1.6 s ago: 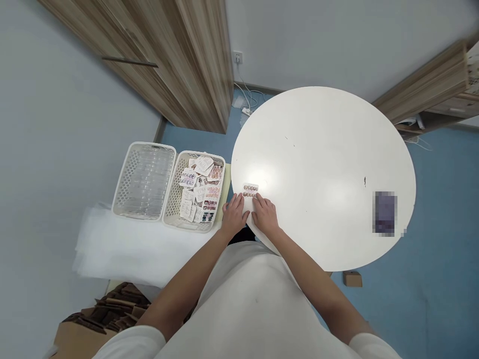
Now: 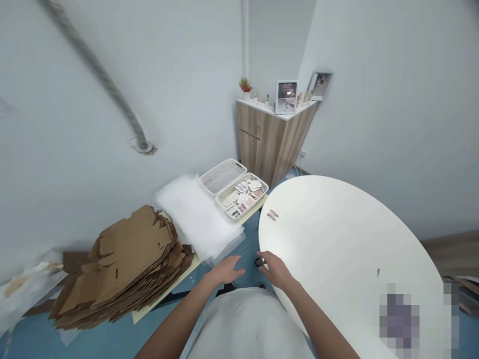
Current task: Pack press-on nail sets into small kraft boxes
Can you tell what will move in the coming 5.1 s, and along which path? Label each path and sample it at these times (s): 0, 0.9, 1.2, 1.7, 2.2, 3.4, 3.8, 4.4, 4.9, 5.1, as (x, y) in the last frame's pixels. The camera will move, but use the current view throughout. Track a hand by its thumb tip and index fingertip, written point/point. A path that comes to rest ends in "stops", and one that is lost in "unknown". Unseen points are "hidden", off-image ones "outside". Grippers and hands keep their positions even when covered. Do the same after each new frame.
clear hinged plastic case: hidden hidden hidden hidden (210, 186) (235, 236) (281, 253) (341, 280) stops
left hand: (245, 271)/(241, 257) (205, 227)/(207, 217) (198, 202)/(196, 193) (206, 185)/(207, 181) (207, 184)/(208, 181) (230, 228)/(232, 228) (272, 253)/(270, 253) (330, 291)/(328, 266) (334, 295)/(341, 269) (329, 292)/(338, 269)
right hand: (263, 269)/(256, 255) (222, 224)/(219, 214) (217, 199)/(215, 191) (210, 189)/(210, 185) (210, 187)/(211, 187) (249, 231)/(243, 230) (284, 270)/(286, 261) (356, 294)/(349, 283) (357, 301)/(350, 288) (342, 309)/(362, 286)

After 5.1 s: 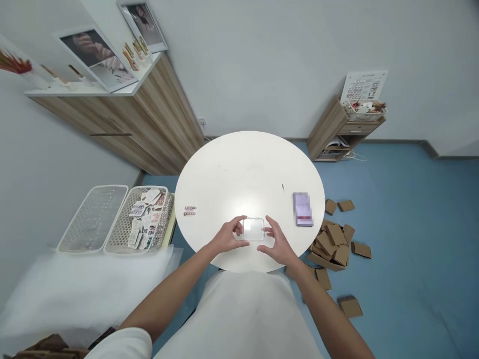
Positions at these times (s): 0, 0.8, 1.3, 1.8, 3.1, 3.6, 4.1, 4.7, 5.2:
clear hinged plastic case: (253, 229) (251, 234) (249, 236) (246, 237) (246, 238) (248, 235) (250, 226) (250, 219) (250, 219)
left hand: (248, 244)/(248, 219) (246, 248)/(247, 222) (245, 252)/(246, 224) (237, 241)/(241, 231) (238, 246)/(241, 238) (239, 250)/(239, 239) (243, 246)/(243, 234) (245, 240)/(244, 229) (238, 241)/(237, 231)
right hand: (260, 248)/(267, 217) (255, 249)/(257, 227) (254, 248)/(256, 227) (249, 253)/(250, 232) (253, 246)/(254, 240) (254, 246)/(258, 240) (255, 239)/(257, 236) (256, 234)/(254, 235) (261, 232)/(264, 228)

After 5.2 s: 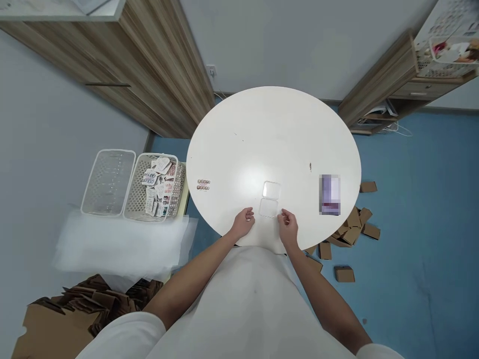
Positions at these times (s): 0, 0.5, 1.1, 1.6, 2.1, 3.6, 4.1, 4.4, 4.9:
white card of pink press-on nails: (204, 184) (204, 184) (206, 186) (223, 196) (265, 218) (267, 209) (274, 218) (276, 224) (276, 225)
clear hinged plastic case: (269, 199) (269, 199) (269, 199) (269, 199) (269, 199) (268, 203) (275, 212) (277, 216) (276, 223)
left hand: (254, 220)/(253, 210) (195, 192)/(194, 181) (201, 192)/(203, 179) (218, 203)/(220, 185) (258, 226)/(263, 209) (262, 213)/(259, 207) (264, 220)/(261, 212) (267, 225)/(264, 216) (264, 224)/(260, 217)
right hand: (281, 216)/(283, 210) (213, 201)/(217, 188) (212, 194)/(216, 179) (230, 205)/(232, 186) (270, 228)/(273, 211) (269, 219)/(273, 205) (275, 226)/(281, 209) (288, 213)/(283, 207) (292, 215)/(284, 209)

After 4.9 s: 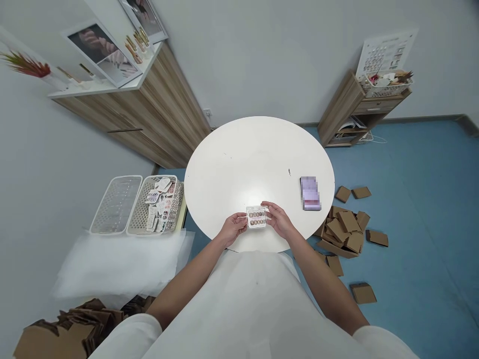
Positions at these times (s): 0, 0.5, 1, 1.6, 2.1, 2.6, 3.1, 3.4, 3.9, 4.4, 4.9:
white card of pink press-on nails: (257, 218) (256, 221) (250, 222) (232, 220) (206, 211) (194, 195) (196, 192) stops
clear hinged plastic case: (257, 216) (255, 220) (250, 221) (231, 220) (205, 210) (193, 194) (196, 192) stops
left hand: (248, 221)/(246, 217) (246, 222)/(246, 218) (247, 229)/(248, 225) (227, 227)/(228, 221) (199, 216)/(201, 209) (190, 199)/(191, 193) (192, 199)/(193, 192) (193, 200)/(192, 192) (193, 231)/(188, 223) (165, 275)/(166, 267) (144, 285)/(144, 279)
right hand: (270, 208)/(264, 205) (264, 222)/(264, 211) (258, 226)/(259, 213) (237, 223)/(241, 212) (210, 212)/(216, 206) (195, 200)/(203, 191) (198, 200)/(207, 189) (198, 203)/(209, 187) (204, 228)/(208, 211) (183, 257)/(181, 252) (157, 281)/(158, 276)

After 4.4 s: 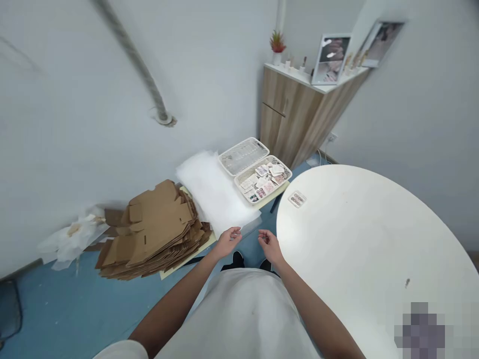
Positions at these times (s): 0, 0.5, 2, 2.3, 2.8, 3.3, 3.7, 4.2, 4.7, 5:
white foam wrapping sheet: (216, 192) (216, 192) (209, 190) (211, 193) (224, 198) (282, 212) (324, 246) (330, 258) (333, 259) (333, 262)
left hand: (242, 237)/(242, 230) (225, 226)/(225, 220) (216, 206)/(220, 209) (220, 209)/(225, 211) (230, 223)/(226, 220) (265, 233)/(266, 224) (301, 245)/(300, 244) (310, 252)/(310, 244) (311, 266)/(316, 255) (313, 265)/(318, 254)
right hand: (260, 239)/(259, 232) (231, 232)/(230, 227) (223, 198)/(226, 196) (233, 200)/(227, 196) (250, 210)/(241, 204) (305, 241)/(305, 233) (343, 280)/(346, 271) (348, 299)/(350, 287) (337, 294)/(340, 282) (340, 293)/(343, 281)

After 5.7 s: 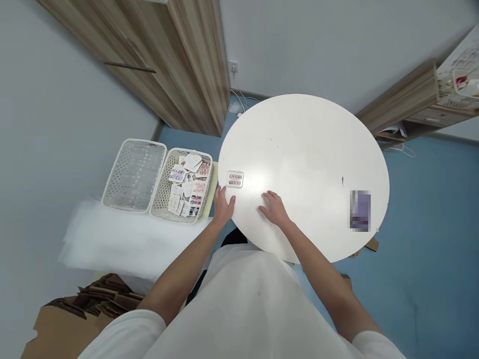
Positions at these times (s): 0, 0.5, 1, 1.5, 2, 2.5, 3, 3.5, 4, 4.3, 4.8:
white card of pink press-on nails: (235, 179) (239, 183) (291, 211) (295, 226) (293, 225) (292, 226) (294, 227) (294, 233) hidden hidden hidden
clear hinged plastic case: (235, 179) (239, 183) (291, 211) (295, 226) (293, 225) (292, 226) (294, 227) (294, 233) (295, 228) stops
left hand: (233, 197)/(226, 186) (234, 189)/(232, 183) (282, 216)/(282, 210) (288, 231)/(288, 225) (284, 241)/(292, 228) (285, 240)/(292, 226) (284, 229)/(292, 224) (287, 240)/(291, 234) (290, 227)/(288, 225) (295, 225)/(298, 216) (288, 234)/(296, 219)
right hand: (260, 207)/(262, 194) (238, 200)/(245, 185) (300, 228)/(296, 215) (307, 243)/(298, 230) (297, 241)/(295, 227) (299, 237)/(295, 227) (298, 239)/(299, 228) (304, 245)/(298, 233) (307, 230)/(302, 224) (305, 222)/(299, 220) (306, 220)/(300, 217)

